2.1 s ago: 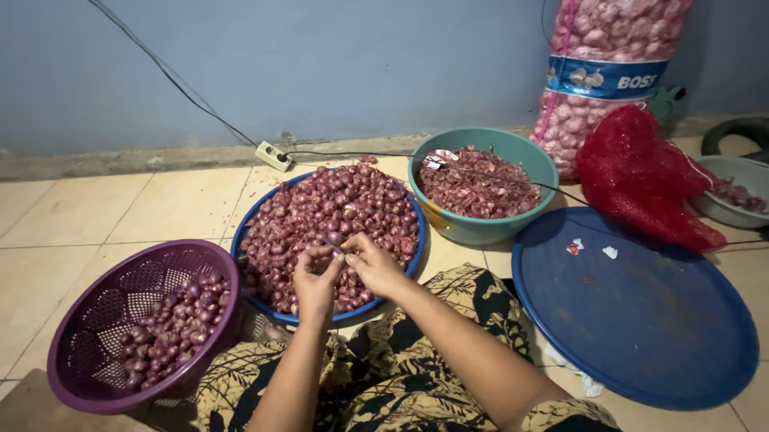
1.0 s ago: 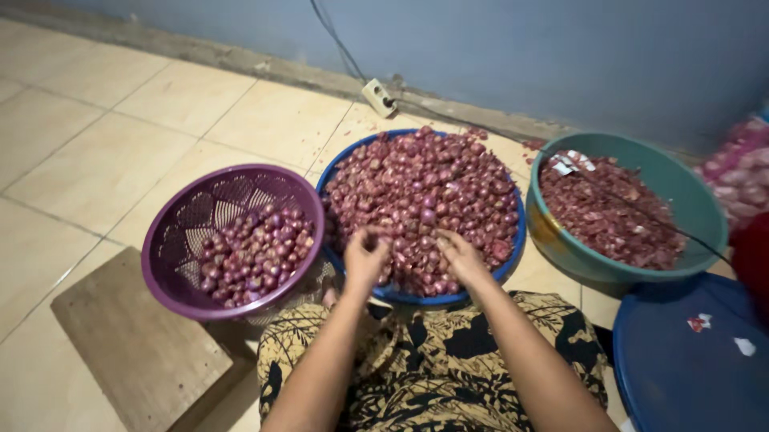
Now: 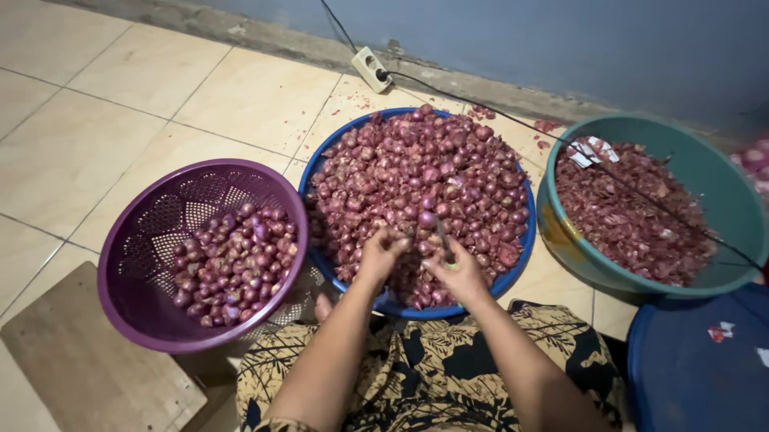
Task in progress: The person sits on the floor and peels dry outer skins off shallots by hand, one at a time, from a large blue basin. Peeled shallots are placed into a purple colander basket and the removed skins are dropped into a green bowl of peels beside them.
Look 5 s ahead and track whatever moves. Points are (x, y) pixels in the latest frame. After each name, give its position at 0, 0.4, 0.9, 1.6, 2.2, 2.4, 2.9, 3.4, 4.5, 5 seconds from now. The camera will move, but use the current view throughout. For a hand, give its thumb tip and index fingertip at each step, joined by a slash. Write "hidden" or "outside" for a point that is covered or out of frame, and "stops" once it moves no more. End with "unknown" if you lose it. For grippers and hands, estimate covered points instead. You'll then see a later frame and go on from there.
small knife with green handle: (446, 245) (425, 249) (414, 256) (426, 261) (429, 255) (430, 264) (430, 262) (432, 216) (425, 242) (439, 246)
purple shallot: (400, 242) (413, 252) (408, 257) (415, 258) (415, 255) (422, 263) (422, 264) hidden hidden hidden
purple shallot: hidden hidden hidden hidden hidden hidden hidden hidden (416, 239) (429, 249)
left hand: (407, 242)/(404, 238) (407, 254)/(407, 246) (409, 259)/(405, 253) (414, 266)/(407, 253) (411, 261)/(409, 250) (418, 263)/(422, 259) (419, 261)/(415, 264) (308, 220)/(297, 219) (418, 245)/(413, 228) (429, 254)/(425, 240)
right hand: (425, 264)/(431, 242) (432, 253)/(425, 241) (423, 268)/(423, 256) (433, 265)/(424, 256) (436, 264)/(428, 254) (425, 271)/(429, 261) (430, 265)/(430, 262) (433, 234)/(438, 213) (434, 252)/(430, 229) (441, 243)/(435, 240)

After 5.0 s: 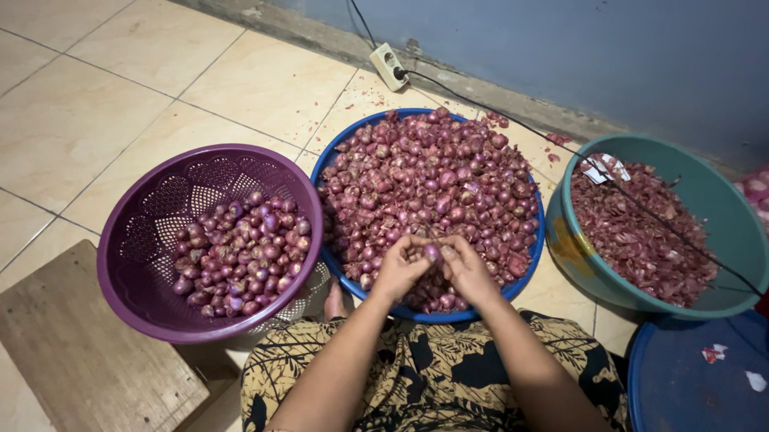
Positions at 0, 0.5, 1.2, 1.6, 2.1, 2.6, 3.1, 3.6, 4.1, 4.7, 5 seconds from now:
small knife with green handle: (442, 250) (431, 248) (446, 252) (447, 254) (446, 255) (448, 252) (456, 249) (449, 252) (444, 254) (444, 253) (465, 253)
purple shallot: (431, 252) (426, 245) (432, 251) (432, 252) (428, 253) (430, 253) (429, 251) (429, 248) (428, 248) (427, 250) (399, 244)
left hand: (430, 256)/(427, 243) (418, 246)/(416, 235) (433, 258)/(428, 240) (435, 263)/(429, 238) (434, 268)/(424, 236) (433, 268)/(423, 234) (432, 263)/(427, 242) (426, 253)/(424, 234) (428, 252)/(424, 236) (424, 253)/(420, 239) (408, 248)/(399, 229)
right hand: (444, 247)/(437, 244) (439, 257)/(438, 238) (451, 261)/(443, 245) (452, 266)/(445, 244) (453, 266)/(446, 249) (457, 260)/(448, 247) (460, 258)/(455, 239) (456, 262)/(452, 242) (451, 269)/(447, 247) (449, 262)/(445, 244) (459, 251)/(457, 244)

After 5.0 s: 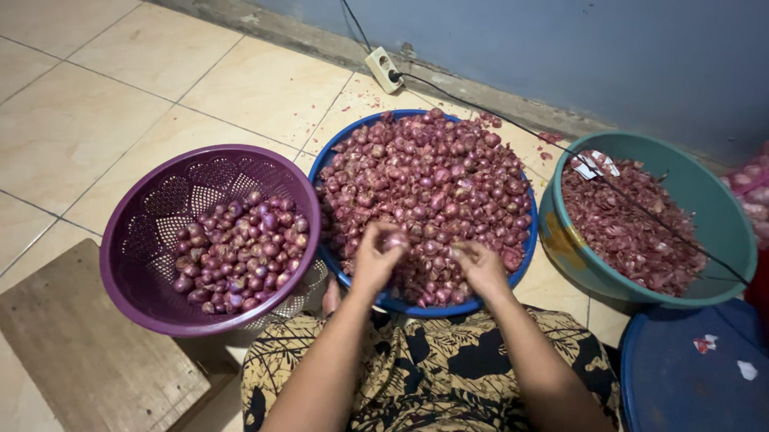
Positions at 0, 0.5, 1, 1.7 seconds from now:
small knife with green handle: (461, 252) (460, 224) (454, 233) (429, 247)
purple shallot: (395, 242) (285, 248) stops
left hand: (405, 247)/(395, 229) (392, 239)/(382, 223) (427, 262)/(422, 252) (418, 247)/(419, 234)
right hand: (455, 250)/(453, 244) (449, 233)/(461, 220) (442, 239)/(452, 226) (440, 260)/(439, 235)

